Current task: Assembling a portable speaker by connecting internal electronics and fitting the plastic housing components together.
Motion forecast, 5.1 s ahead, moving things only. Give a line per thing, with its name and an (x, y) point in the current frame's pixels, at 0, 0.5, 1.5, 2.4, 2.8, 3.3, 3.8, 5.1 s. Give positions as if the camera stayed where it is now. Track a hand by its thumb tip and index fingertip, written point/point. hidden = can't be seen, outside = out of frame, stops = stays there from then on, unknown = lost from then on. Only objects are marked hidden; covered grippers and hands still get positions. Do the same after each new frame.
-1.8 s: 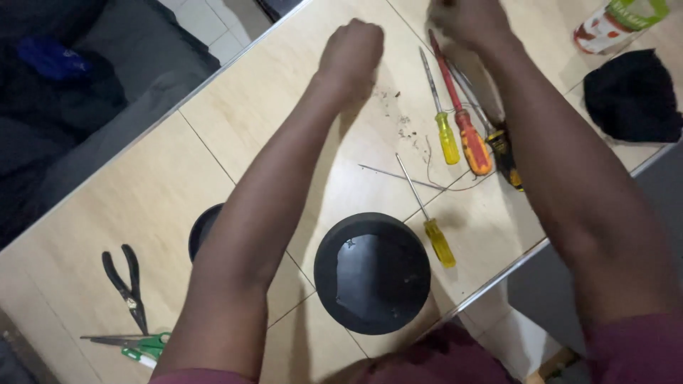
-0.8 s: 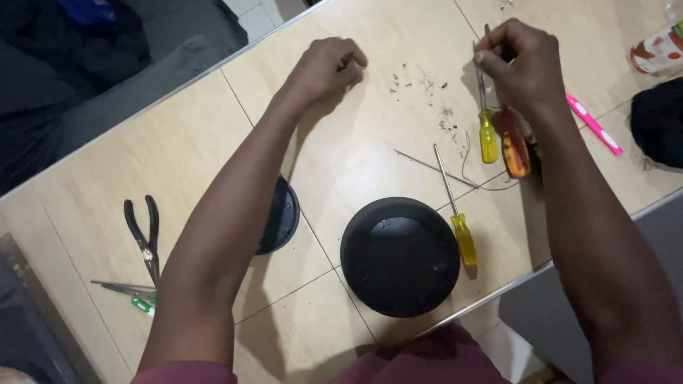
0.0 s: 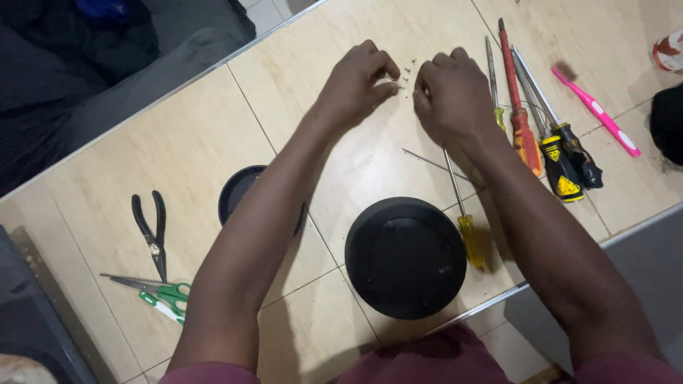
small silver screw: (401, 86) (384, 143) (345, 274) (323, 294) (310, 306) (347, 327) hidden (338, 139)
small silver screw: hidden (491, 161) (491, 235) (416, 285) (370, 315) (352, 337) hidden hidden
left hand: (396, 88)/(395, 79) (384, 104)/(385, 101) (339, 276)/(337, 274) (290, 281)/(294, 274) (307, 314)/(307, 308) (337, 343)/(345, 326) (306, 215)/(308, 215) (317, 162)/(320, 159)
right hand: (422, 90)/(425, 92) (499, 158)/(502, 150) (502, 236)/(503, 231) (472, 249)/(467, 241) (368, 326)/(375, 311) (350, 350)/(361, 335) (403, 169)/(421, 178) (399, 99)/(400, 95)

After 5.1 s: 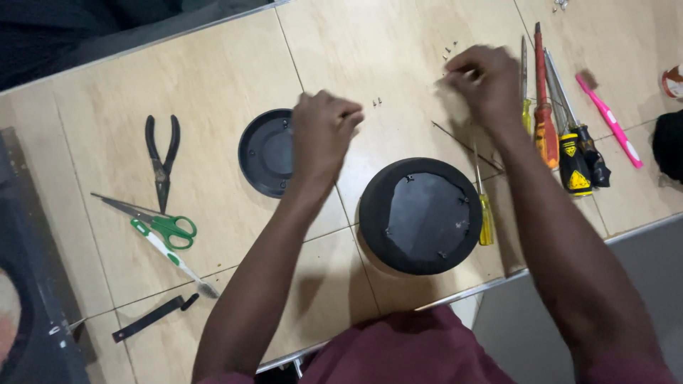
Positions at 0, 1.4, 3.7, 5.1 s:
black round speaker body: (420, 215) (420, 215) (420, 215) (451, 227)
left hand: (360, 113)/(363, 112) (251, 210)/(255, 203) (327, 254)/(320, 236) (375, 236)/(441, 237)
right hand: (444, 74)/(447, 69) (487, 19)/(484, 22) (569, 245)/(585, 229) (560, 221)/(543, 216)

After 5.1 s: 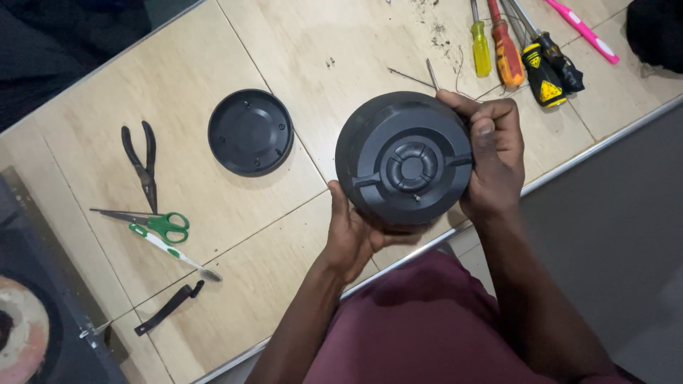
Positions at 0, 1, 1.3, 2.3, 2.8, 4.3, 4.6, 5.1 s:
black round speaker body: (404, 161) (393, 155) (388, 158) (389, 162) (389, 173) stops
left hand: (324, 181)/(399, 174) (381, 191)/(330, 140) (384, 198)/(339, 130) (383, 200)/(332, 136) (389, 225)/(340, 151) (397, 208)/(374, 126) (418, 218)/(410, 122) (415, 203)/(398, 108)
right hand: (488, 119)/(478, 121) (465, 114)/(457, 120) (457, 117)/(451, 123) (458, 120)/(451, 124) (457, 133)/(451, 138) (456, 128)/(449, 132) (451, 130)/(444, 133) (452, 127)/(443, 130)

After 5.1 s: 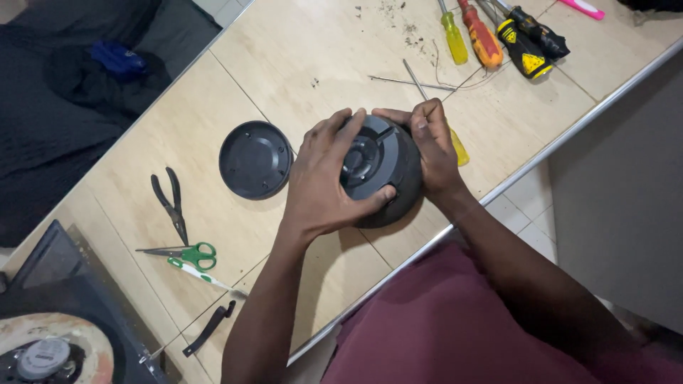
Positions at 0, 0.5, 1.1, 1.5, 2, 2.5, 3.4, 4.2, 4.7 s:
black round speaker body: (376, 171) (380, 186) (379, 185) (374, 185) (374, 187) (363, 178) (361, 176) (348, 168) (341, 164)
left hand: (392, 197)/(362, 111) (394, 222)/(376, 130) (416, 205)/(356, 145) (408, 209)/(347, 142) (384, 235)/(372, 159) (317, 170)/(322, 132) (317, 178)/(316, 142) (307, 173)/(299, 144) (299, 196)/(289, 166)
right hand: (421, 117)/(416, 122) (413, 120)/(410, 126) (413, 139)/(412, 144) (411, 142)/(407, 147) (402, 119)/(401, 126) (413, 116)/(404, 122) (411, 109)/(409, 119) (388, 79)/(391, 81) outside

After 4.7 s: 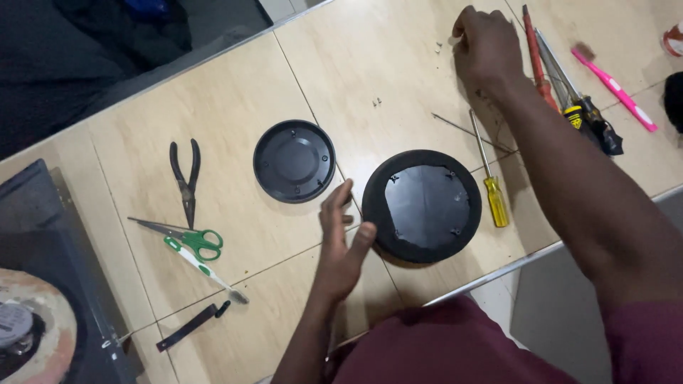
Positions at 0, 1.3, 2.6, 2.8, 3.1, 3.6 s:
black round plastic cover: (295, 161) (303, 184) (442, 189) (441, 188) (444, 184) (397, 232)
left hand: (365, 223)/(348, 183) (242, 182)/(247, 183) (375, 208)/(376, 171) (376, 207)/(376, 170) (377, 209)/(378, 167) (337, 259)/(350, 210)
right hand: (468, 44)/(460, 35) (485, 221)/(481, 187) (524, 212)/(503, 159) (522, 213)/(503, 159) (520, 216)/(496, 177) (474, 240)/(447, 208)

